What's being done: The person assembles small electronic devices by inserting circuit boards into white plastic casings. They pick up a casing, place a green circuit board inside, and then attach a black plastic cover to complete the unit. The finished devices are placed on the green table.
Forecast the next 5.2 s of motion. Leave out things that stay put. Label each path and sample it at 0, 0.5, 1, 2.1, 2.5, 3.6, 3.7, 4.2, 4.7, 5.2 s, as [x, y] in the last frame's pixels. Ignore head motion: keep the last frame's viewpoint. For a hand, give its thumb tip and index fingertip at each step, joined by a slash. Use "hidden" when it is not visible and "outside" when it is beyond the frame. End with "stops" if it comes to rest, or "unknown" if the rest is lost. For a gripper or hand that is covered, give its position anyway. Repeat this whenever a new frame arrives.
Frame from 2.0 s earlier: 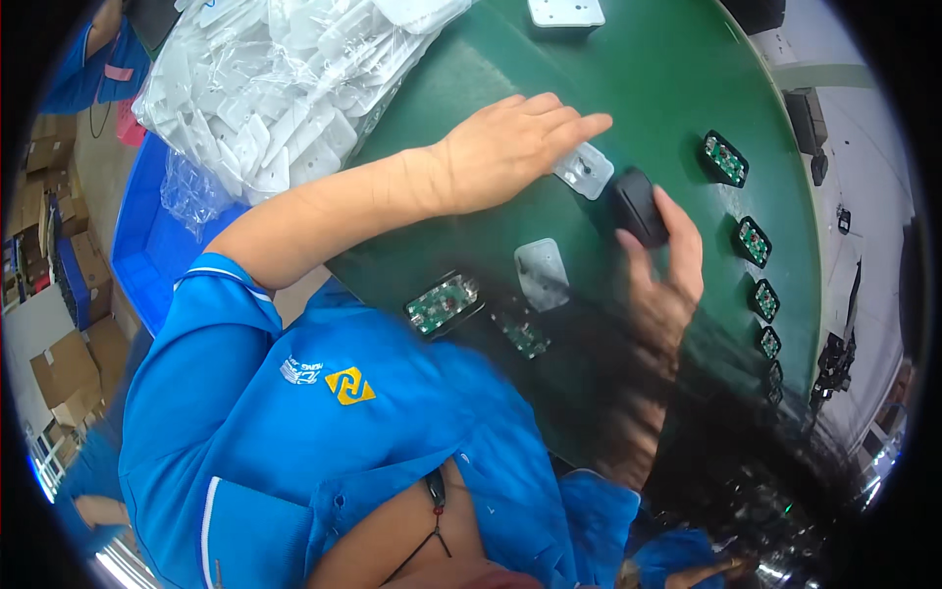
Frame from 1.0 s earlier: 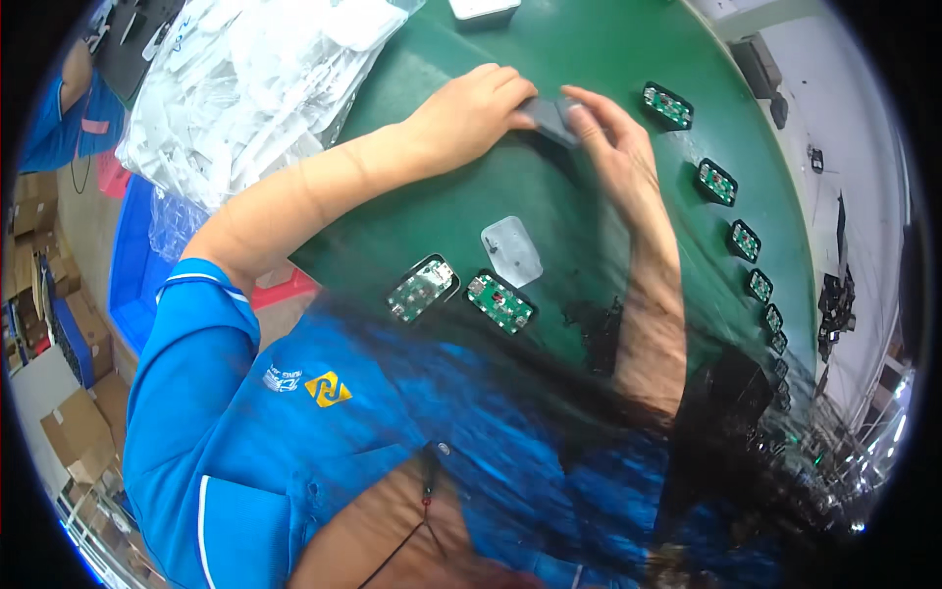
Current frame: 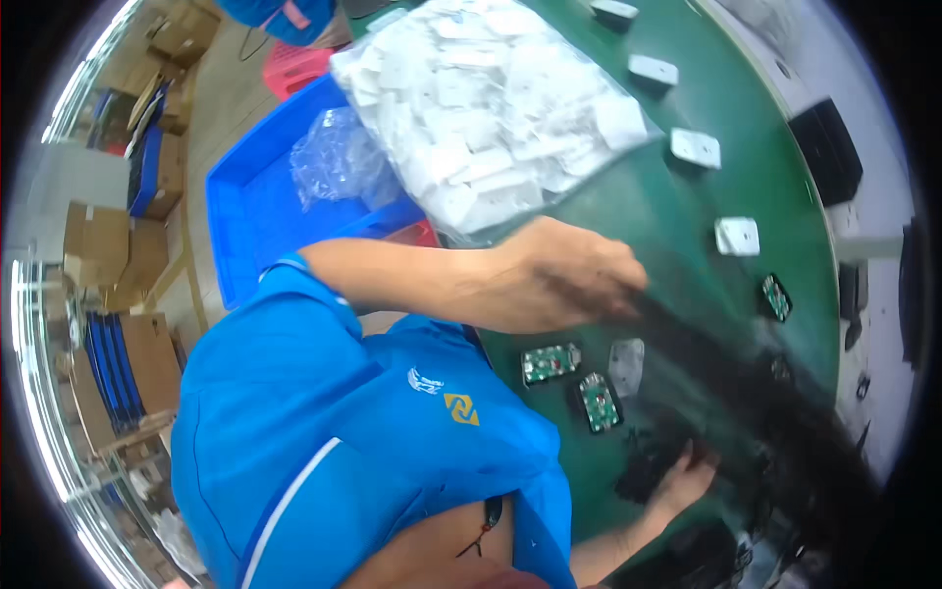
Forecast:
white plastic cover: hidden hidden [620, 309] [653, 382] [663, 374] [661, 394] [655, 392] [662, 391] [663, 376] [655, 383]
left hand: [623, 293]/[630, 269] [487, 134]/[482, 112] [590, 316]/[609, 300] [637, 384]/[661, 358] [637, 378]/[643, 366] [646, 398]/[645, 390] [636, 397]/[638, 386] [637, 381]/[661, 367] [651, 379]/[663, 362] [638, 384]/[658, 367]
right hand: [692, 444]/[695, 447] [709, 440]/[715, 439] [684, 395]/[689, 387] [644, 395]/[659, 395] [646, 392]/[656, 397] [650, 398]/[677, 397] [646, 398]/[665, 398] [658, 395]/[675, 396] [669, 388]/[681, 380] [644, 391]/[658, 383]

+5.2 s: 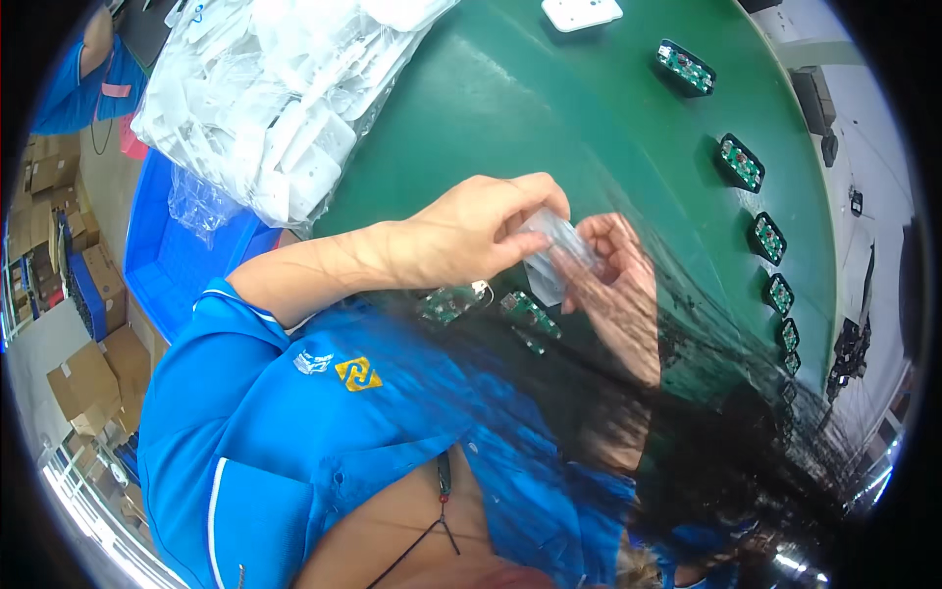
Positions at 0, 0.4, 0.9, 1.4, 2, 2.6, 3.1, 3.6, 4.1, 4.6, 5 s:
white plastic cover: [564, 240] [557, 168] [561, 175] [550, 174] [530, 175] [525, 181] [584, 252] [569, 269] [575, 279] [560, 302] [562, 309]
black casing with circuit board: [684, 68] [692, 70] [700, 140] [677, 233] [645, 256] [663, 271] stops
small black plastic pin: hidden hidden hidden hidden hidden hidden [589, 270] [580, 282] [568, 275] [557, 284] [560, 209]
left hand: [539, 248]/[557, 219] [551, 155]/[564, 132] [552, 158]/[566, 133] [546, 151]/[557, 129] [517, 166]/[539, 133] [505, 173]/[514, 136] [563, 269]/[583, 255] [547, 278]/[568, 263] [537, 279]/[551, 270] [538, 294]/[542, 281] [536, 288]/[552, 270]
right hand: [553, 254]/[571, 238] [684, 79]/[708, 58] [690, 132]/[709, 122] [672, 219]/[677, 221] [629, 233]/[645, 218] [571, 219]/[579, 212] [601, 277]/[608, 271] [576, 297]/[589, 293] [560, 287]/[576, 289] [576, 300]/[619, 293] [558, 295]/[588, 293]

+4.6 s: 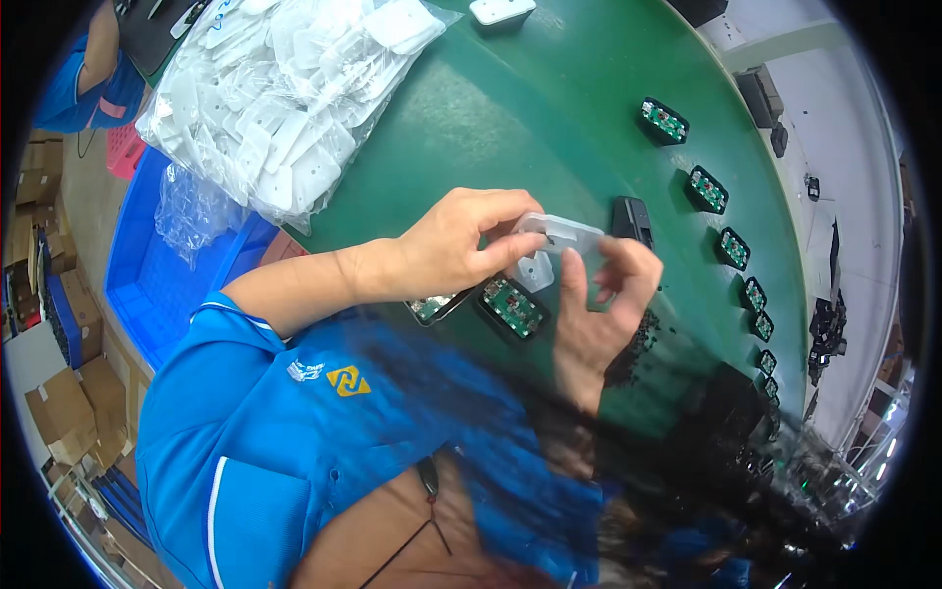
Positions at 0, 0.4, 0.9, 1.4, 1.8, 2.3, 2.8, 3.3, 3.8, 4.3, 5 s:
white plastic cover: [562, 234] [563, 243] [535, 145] [542, 146] [531, 160] [509, 161] [532, 145] [553, 131] [597, 81] [600, 74] [600, 74]
black casing with circuit board: [664, 121] [664, 121] [662, 114] [608, 145] [619, 215] [532, 150] [518, 165] [549, 154] [587, 99] [594, 95] [594, 95]
small black plastic pin: [551, 240] [542, 187] [533, 138] hidden hidden hidden hidden hidden hidden hidden hidden
left hand: [538, 247]/[538, 240] [535, 244]/[544, 231] [531, 113]/[538, 115] [535, 168]/[544, 110] [505, 167]/[543, 136] [471, 150]/[512, 121] [469, 170]/[516, 145] [523, 132]/[534, 108] [587, 68]/[569, 70] [501, 223]/[504, 195] [283, 155]/[265, 130]
right hand: [567, 253]/[600, 241] [551, 252]/[573, 251] [649, 125]/[674, 115] [605, 146]/[631, 123] [609, 226]/[633, 196] [555, 176]/[558, 127] [537, 189]/[535, 143] [562, 134]/[571, 114] [643, 381]/[673, 363] [647, 374]/[651, 370] [666, 341]/[670, 334]

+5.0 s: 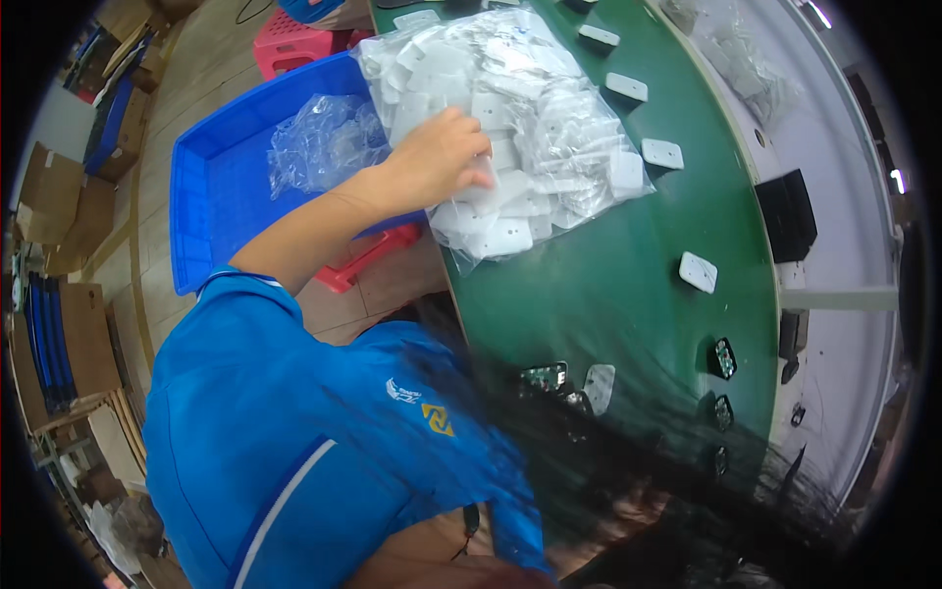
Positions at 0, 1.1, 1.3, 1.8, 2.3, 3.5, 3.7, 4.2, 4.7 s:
white plastic cover: hidden [601, 434] [601, 448] [679, 398] [665, 380] [670, 404] [669, 398] [656, 410] [639, 335]
small black plastic pin: hidden [625, 429] [628, 435] [691, 424] [659, 385] [662, 407] [658, 393] [648, 361] [637, 331]
left hand: [480, 184]/[482, 155] [612, 423]/[615, 422] [620, 428]/[621, 429] [657, 390]/[661, 388] [656, 381]/[656, 379] [653, 401]/[664, 397] [652, 395]/[657, 391] [642, 403]/[642, 400] [640, 311]/[645, 310]
right hand: [646, 470]/[651, 466] [621, 438]/[635, 437] [630, 439]/[639, 441] [688, 433]/[687, 427] [657, 395]/[664, 397] [656, 406]/[662, 410] [654, 406]/[662, 410] [651, 413]/[662, 423] [716, 356]/[735, 360]

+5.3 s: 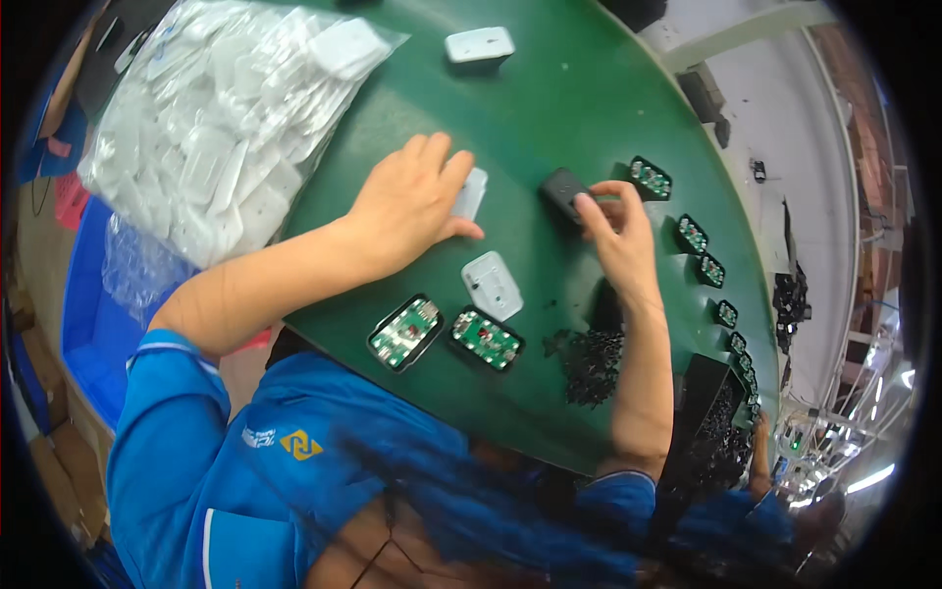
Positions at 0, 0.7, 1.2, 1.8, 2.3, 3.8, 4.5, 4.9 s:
black casing with circuit board: [568, 197] [497, 185] [488, 186] [491, 187] [499, 184] [547, 107] [552, 106] [540, 109]
white plastic cover: [468, 194] [450, 191] [458, 199] [467, 208] [465, 208] [554, 90] [556, 89] [544, 91]
left hand: [469, 222]/[462, 170] [435, 180]/[477, 144] [430, 191]/[482, 165] [452, 192]/[483, 157] [428, 169]/[487, 159] [543, 79]/[532, 81] [541, 84]/[534, 80] [563, 92]/[559, 62]
right hand: [579, 201]/[592, 197] [506, 211]/[524, 172] [491, 208]/[495, 169] [491, 196]/[504, 163] [501, 203]/[513, 165] [585, 368]/[595, 361] [595, 363]/[601, 364] [612, 341]/[616, 339]

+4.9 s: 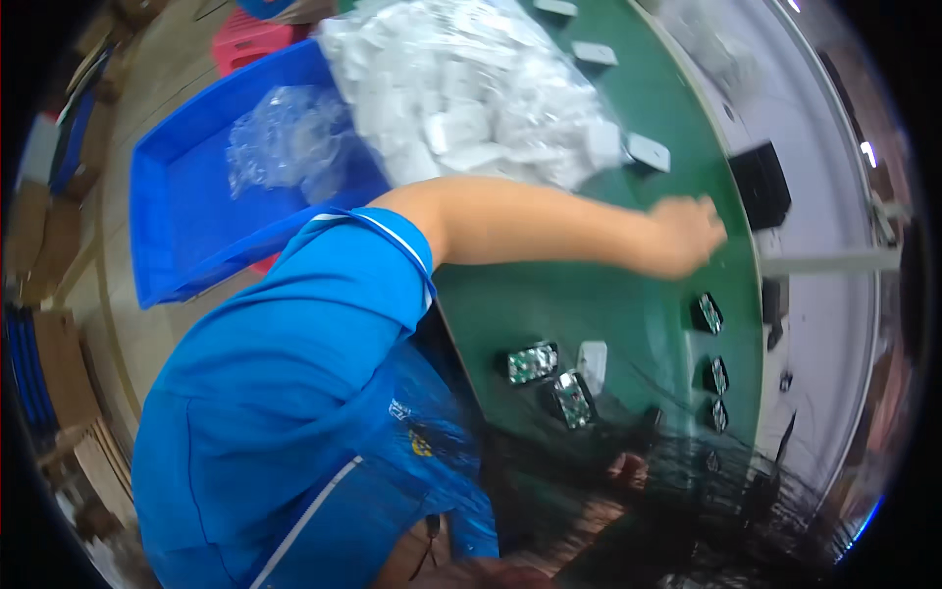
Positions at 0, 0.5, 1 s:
left hand: [694, 260]/[702, 239] [462, 141]/[453, 120] [546, 264]/[575, 226]
right hand: [620, 457]/[623, 458] [637, 458]/[639, 459] [640, 440]/[639, 437]

